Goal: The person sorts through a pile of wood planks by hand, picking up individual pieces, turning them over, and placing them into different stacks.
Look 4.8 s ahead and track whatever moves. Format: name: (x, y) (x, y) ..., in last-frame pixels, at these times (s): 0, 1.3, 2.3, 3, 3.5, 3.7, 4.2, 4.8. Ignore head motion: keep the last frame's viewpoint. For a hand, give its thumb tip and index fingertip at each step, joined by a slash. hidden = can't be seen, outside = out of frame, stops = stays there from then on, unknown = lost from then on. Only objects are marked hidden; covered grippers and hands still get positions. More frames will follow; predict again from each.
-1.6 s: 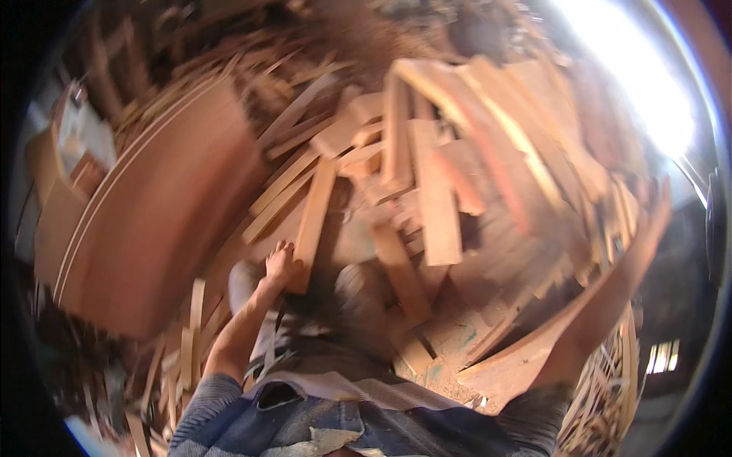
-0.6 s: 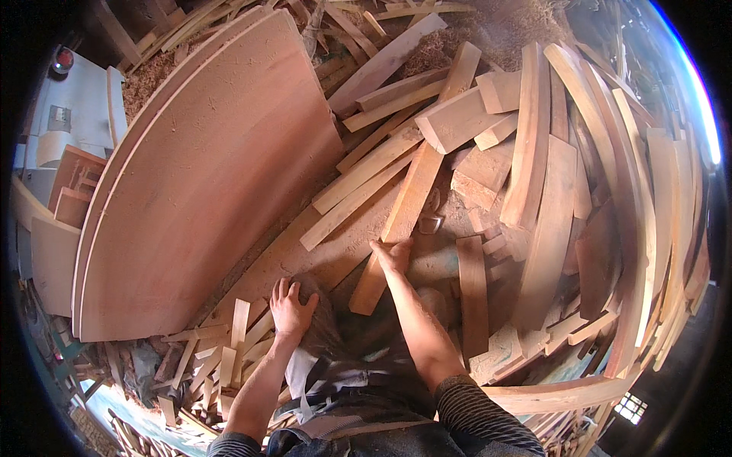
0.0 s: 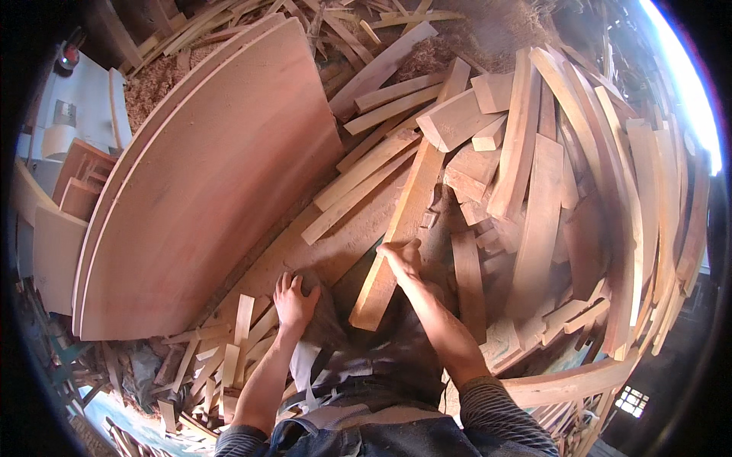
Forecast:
wide long wooden plank: (412, 206) (472, 305) (574, 312) hidden hidden hidden hidden hidden
long knotted wooden slat: (359, 195) (359, 195) (359, 195) (359, 195) (359, 195) (375, 179) (410, 255) (444, 289)
short wooden slat: (366, 167) (366, 167) (366, 167) (366, 167) (366, 167) (377, 157) (388, 207) (402, 275)
left hand: (316, 290)/(300, 278) (464, 411)/(458, 410) (557, 358)/(561, 339) (371, 267)/(358, 243) (336, 214)/(328, 184) (335, 216)/(325, 185) (401, 309)/(397, 292) (403, 292)/(401, 290)
right hand: (380, 249)/(406, 244) (474, 380)/(488, 364) (472, 419)/(494, 404) (588, 326)/(605, 316) (441, 343)/(444, 335) (442, 338)/(443, 331) (411, 302)/(403, 298) (442, 345)/(438, 331)

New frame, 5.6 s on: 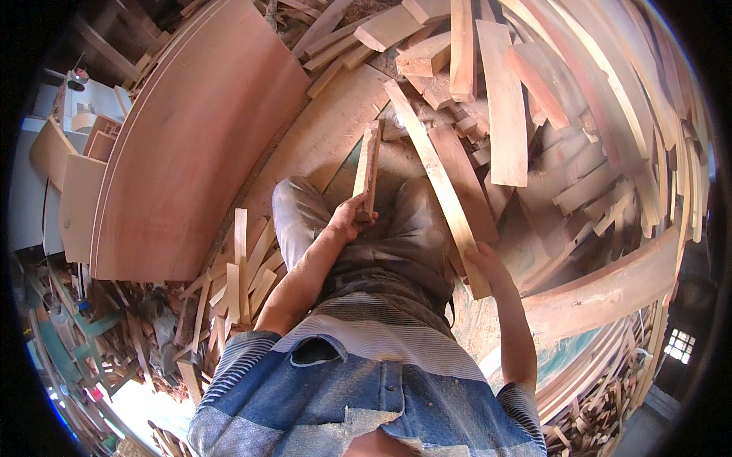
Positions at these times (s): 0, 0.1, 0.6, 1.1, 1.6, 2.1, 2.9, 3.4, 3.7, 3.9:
long knotted wooden slat: (440, 183) (438, 184) (431, 185) (428, 182) (427, 185) (430, 188) (424, 179) (422, 173) (418, 170) (417, 144)
short wooden slat: (367, 171) (367, 171) (365, 171) (358, 164) (339, 145) (354, 144) (351, 158) (351, 159) (339, 149) (346, 74)
left hand: (364, 192)/(369, 198) (362, 193)/(369, 199) (357, 188)/(367, 192) (351, 185)/(365, 188) (334, 194)/(360, 183) (338, 196)/(364, 189) (350, 192)/(363, 192) (354, 194)/(361, 195) (343, 191)/(343, 189) (362, 123)/(340, 114)
right hand: (467, 254)/(463, 248) (466, 254)/(467, 246) (455, 264)/(465, 255) (459, 258)/(465, 252) (456, 258)/(457, 252) (455, 259)/(455, 252) (454, 261)/(455, 253) (451, 263)/(459, 250) (447, 281)/(460, 263) (454, 279)/(466, 259)

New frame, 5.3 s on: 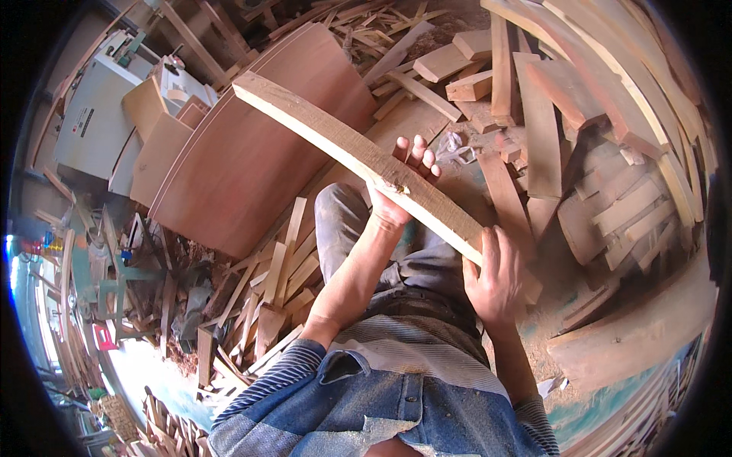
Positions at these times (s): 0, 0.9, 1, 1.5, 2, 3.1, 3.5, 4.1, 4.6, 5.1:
long knotted wooden slat: (387, 177) (489, 263) (485, 277) (513, 186) (479, 263) (547, 179) (476, 255) (608, 132) (471, 269) (485, 240)
left hand: (377, 149)/(403, 144) (306, 179)/(309, 176) (291, 192)/(295, 188) (301, 193)/(302, 192) (291, 211)/(295, 213) (321, 209)/(320, 206) (312, 218)/(313, 216) (320, 221)/(321, 219) (317, 225)/(319, 223) (340, 215)/(341, 213)
right hand: (472, 254)/(490, 229) (498, 319)/(499, 330) (495, 328)/(494, 343) (525, 256)/(518, 258) (488, 299)/(490, 304) (525, 252)/(525, 249) (489, 295)/(481, 302) (592, 173)/(562, 159) (485, 297)/(486, 303) (505, 279)/(512, 288)

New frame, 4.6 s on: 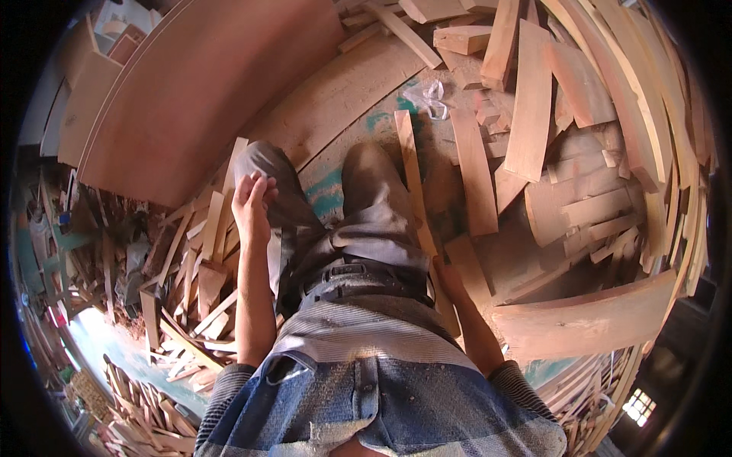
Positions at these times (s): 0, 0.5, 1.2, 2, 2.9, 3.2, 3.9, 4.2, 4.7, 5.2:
long knotted wooden slat: (422, 226) (443, 202) (486, 212) (409, 138) (444, 159) (453, 155) outside outside stops
short wooden slat: (405, 34) (405, 34) (405, 34) (405, 34) (405, 34) (405, 34) (405, 34) (404, 42) (397, 73) outside
broken wooden slat piece: hidden hidden (429, 139) hidden (431, 143) (428, 140) outside outside stops
left hand: (260, 180)/(262, 177) (289, 168)/(289, 165) (336, 141)/(338, 143) (284, 162)/(276, 156) (310, 138)/(305, 137) (307, 136)/(303, 136) (300, 134)/(298, 136) (304, 132)/(300, 136) stops
right hand: (436, 261)/(436, 266) (464, 253)/(468, 260) (509, 198)/(475, 203) (424, 172)/(438, 152) (452, 199)/(463, 182) (452, 192)/(455, 180) outside (412, 65)/(425, 57) (388, 80)/(403, 76) outside

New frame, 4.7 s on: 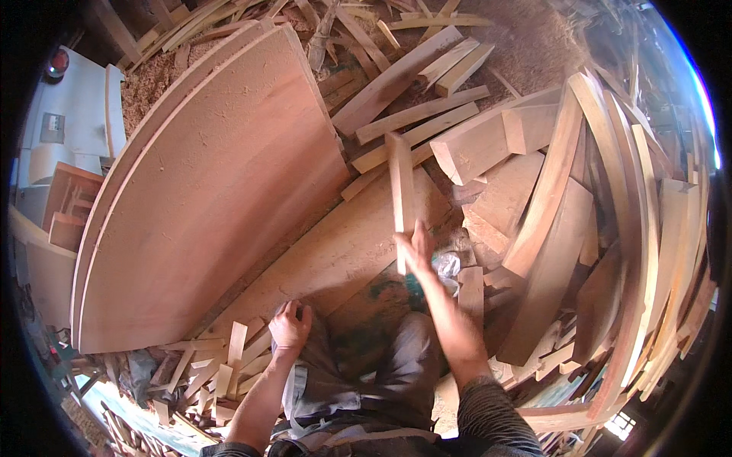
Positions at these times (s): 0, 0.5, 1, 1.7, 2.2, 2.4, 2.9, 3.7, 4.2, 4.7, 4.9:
short wooden slat: (403, 202) (490, 75) (467, 43) stops
straight square wooden batten: (421, 113) (421, 113) (421, 113) (421, 118) (430, 129) (435, 132) (431, 145) (370, 364) (408, 388) (365, 421) (368, 410)
pale slightly curved wooden slat: (419, 135) (419, 135) (419, 135) (418, 137) (430, 154) (432, 157) (432, 170) (381, 363) (442, 412) (430, 430) (407, 418)
left hand: (306, 308)/(299, 307) (305, 309)/(299, 309) (305, 310)/(300, 310) (304, 310)/(298, 309) (303, 310)/(298, 311) (303, 309)/(299, 310) (304, 307)/(298, 307) (361, 313)/(381, 297) (429, 379)/(440, 346) (333, 368)/(386, 378) (337, 363)/(398, 358)
right hand: (396, 234)/(412, 222) (503, 104)/(524, 107) (377, 155)/(383, 133) (361, 164)/(380, 144) (384, 184)/(398, 169) (390, 186)/(409, 174) (389, 198)/(428, 197) (418, 398)/(384, 383) (430, 407)/(436, 388) (431, 425)/(439, 408) (416, 417)/(431, 396)

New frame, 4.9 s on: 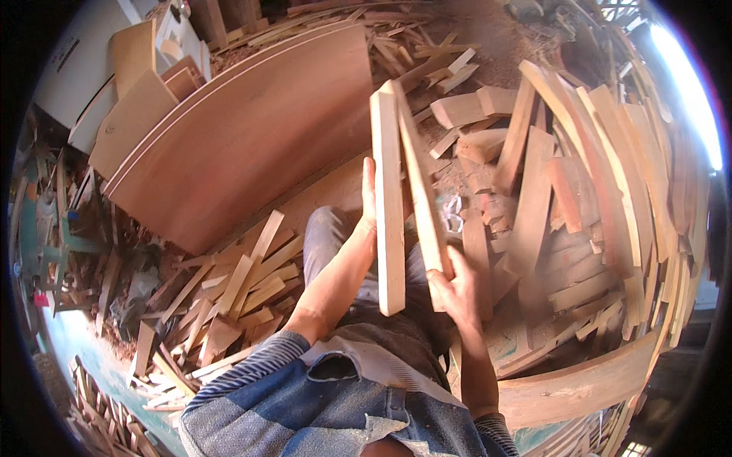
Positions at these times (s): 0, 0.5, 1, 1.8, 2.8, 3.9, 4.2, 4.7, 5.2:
straight square wooden batten: (389, 200) (346, 165) (301, 225) (292, 241) (322, 235) (405, 203) (417, 213) (544, 174) hidden
pale slightly curved wooden slat: (422, 197) (374, 180) (373, 212) (417, 219) outside hidden hidden hidden hidden
left hand: (369, 157)/(411, 157) (355, 173)/(356, 174) (275, 211)/(281, 209) (280, 228)/(288, 229) (305, 229)/(310, 228) (372, 187)/(385, 192) (400, 206)/(421, 209) (360, 233)/(359, 236) (344, 217)/(342, 215)
right hand: (432, 272)/(443, 251) (403, 252)/(419, 241) (408, 262)/(416, 263) (439, 267)/(436, 268) outside (428, 276)/(423, 270) (443, 272)/(416, 275) (522, 255)/(513, 254) (674, 210)/(676, 201)

